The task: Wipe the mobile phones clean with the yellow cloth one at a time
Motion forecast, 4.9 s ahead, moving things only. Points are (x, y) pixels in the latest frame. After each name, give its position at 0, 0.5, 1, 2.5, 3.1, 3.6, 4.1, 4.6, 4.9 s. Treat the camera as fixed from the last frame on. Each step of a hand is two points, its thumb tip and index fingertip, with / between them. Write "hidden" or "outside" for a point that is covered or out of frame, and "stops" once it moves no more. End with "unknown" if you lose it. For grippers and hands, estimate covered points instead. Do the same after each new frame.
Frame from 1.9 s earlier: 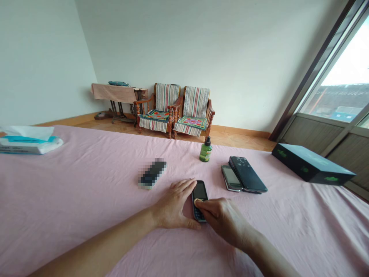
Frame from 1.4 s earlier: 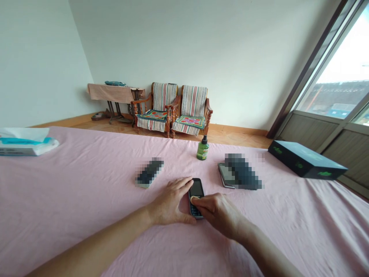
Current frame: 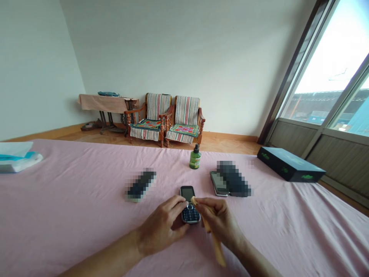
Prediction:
yellow cloth: (206, 225) (197, 229) (214, 211) (186, 208) (205, 200) (212, 210) (209, 215) (205, 204) (187, 197)
left hand: (186, 225)/(196, 210) (187, 220)/(189, 215) (180, 223)/(184, 224) (184, 222)/(181, 229) (184, 222)/(184, 228) (182, 220)/(183, 227) (182, 220)/(183, 227) (181, 215)/(179, 224) (182, 213)/(179, 223)
right hand: (196, 204)/(188, 205) (190, 213)/(181, 212) (207, 191)/(202, 185) (190, 222)/(179, 211) (201, 193)/(197, 187) (202, 188)/(198, 198) (202, 188)/(196, 197) (200, 194)/(194, 192) (193, 209)/(185, 196)

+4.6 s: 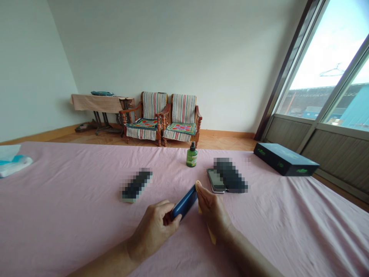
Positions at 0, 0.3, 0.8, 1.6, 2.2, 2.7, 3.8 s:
yellow cloth: (201, 202) (184, 196) (208, 210) (209, 215) (204, 202) (182, 199) (195, 188)
left hand: (178, 214)/(175, 224) (179, 212)/(175, 222) (179, 213)/(175, 223) (177, 211)/(181, 199) (176, 216)/(180, 220) stops
right hand: (196, 193)/(191, 190) (189, 207)/(181, 194) (198, 189)/(201, 204) (199, 191)/(200, 204) (199, 193)/(193, 188) (189, 211)/(179, 204) (199, 199)/(190, 190)

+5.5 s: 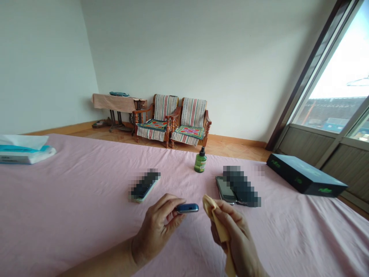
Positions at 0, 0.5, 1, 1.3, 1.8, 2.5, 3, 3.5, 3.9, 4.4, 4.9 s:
blue keypad phone: (186, 209) (188, 210) (191, 210) (188, 210) (191, 211) (196, 228) (197, 229) (192, 229) stops
yellow cloth: (216, 219) (205, 209) (187, 220) (199, 215) (199, 219) (196, 230) (196, 216) (190, 225) (191, 219) (195, 229) (194, 204)
left hand: (184, 212)/(187, 204) (187, 217)/(192, 205) (188, 220)/(191, 205) (188, 218)/(191, 205) (187, 221)/(193, 208) (192, 263)/(193, 200) (190, 258)/(194, 201) (185, 257)/(190, 197) (180, 259)/(188, 200) (179, 260)/(189, 200) (179, 263)/(189, 197)
right hand: (214, 207)/(207, 210) (207, 230)/(203, 204) (198, 239)/(188, 214) (205, 233)/(198, 212) (205, 234)/(194, 224) (210, 242)/(199, 249) (203, 225)/(200, 237) (202, 237)/(196, 249) (196, 228)/(194, 237) (200, 234)/(197, 251) (196, 211)/(189, 215)

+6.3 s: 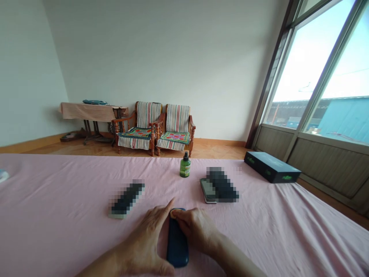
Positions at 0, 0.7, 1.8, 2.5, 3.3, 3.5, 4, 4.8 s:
yellow cloth: (175, 213) (177, 217) (187, 212) (185, 214) (192, 213) (188, 215) (184, 219) (176, 221)
left hand: outside/(173, 200) (174, 276)/(173, 201) outside/(178, 208) outside/(180, 210) outside/(181, 212) outside/(181, 212) outside/(177, 205) (171, 276)/(170, 198)
right hand: (182, 221)/(176, 226) (183, 223)/(175, 229) (189, 213)/(183, 217) (191, 216)/(183, 219) (189, 210)/(188, 216) (187, 212)/(183, 217) (185, 222)/(183, 233) (183, 231)/(178, 240)

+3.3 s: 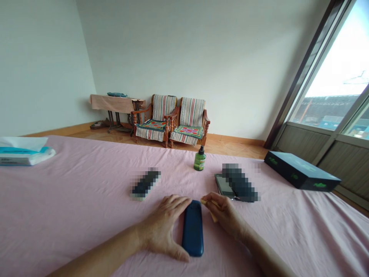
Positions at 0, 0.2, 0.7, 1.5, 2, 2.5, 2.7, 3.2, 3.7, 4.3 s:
blue keypad phone: (193, 229) (193, 229) (194, 228) (193, 226) (194, 226) (195, 228) (195, 228) (195, 228) (195, 221) (189, 206)
yellow cloth: (206, 205) (202, 206) (198, 210) (191, 210) (191, 196) (189, 233) (198, 268) (200, 219) (210, 208) (195, 201)
left hand: (190, 267)/(195, 202) (190, 267)/(195, 202) (190, 265)/(191, 196) (184, 259)/(185, 188) (182, 256)/(186, 190) (188, 261)/(189, 187) (188, 261)/(191, 190) (188, 262)/(191, 193) (195, 253)/(200, 209) (189, 211)/(189, 192)
right hand: (204, 202)/(202, 207) (201, 204)/(197, 207) (199, 213)/(197, 223) (197, 221)/(192, 228) (196, 206)/(187, 201) (199, 248)/(183, 245) (204, 261)/(189, 262) (203, 229)/(196, 236) (204, 195)/(200, 205) (197, 204)/(187, 200)

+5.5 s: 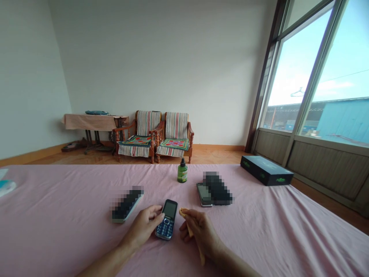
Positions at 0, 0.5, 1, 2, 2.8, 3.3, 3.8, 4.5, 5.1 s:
blue keypad phone: (167, 220) (183, 202) (191, 198) (205, 191) stops
yellow cloth: (189, 227) (207, 213) (209, 209) (206, 213) (203, 217) (203, 217) (203, 219) (183, 239) (184, 230)
black keypad phone: (127, 204) (127, 204) (127, 204) (127, 204) (131, 200) (165, 220) (172, 230) (174, 236) (174, 236)
left hand: (168, 214)/(167, 208) (186, 199)/(183, 199) unknown
right hand: (184, 213)/(178, 214) (208, 214)/(200, 213) (211, 212)/(202, 211) (208, 218)/(201, 215) (204, 220)/(199, 220) (203, 221)/(197, 221) (204, 222)/(198, 220) (185, 247)/(178, 244) (188, 244)/(181, 231)

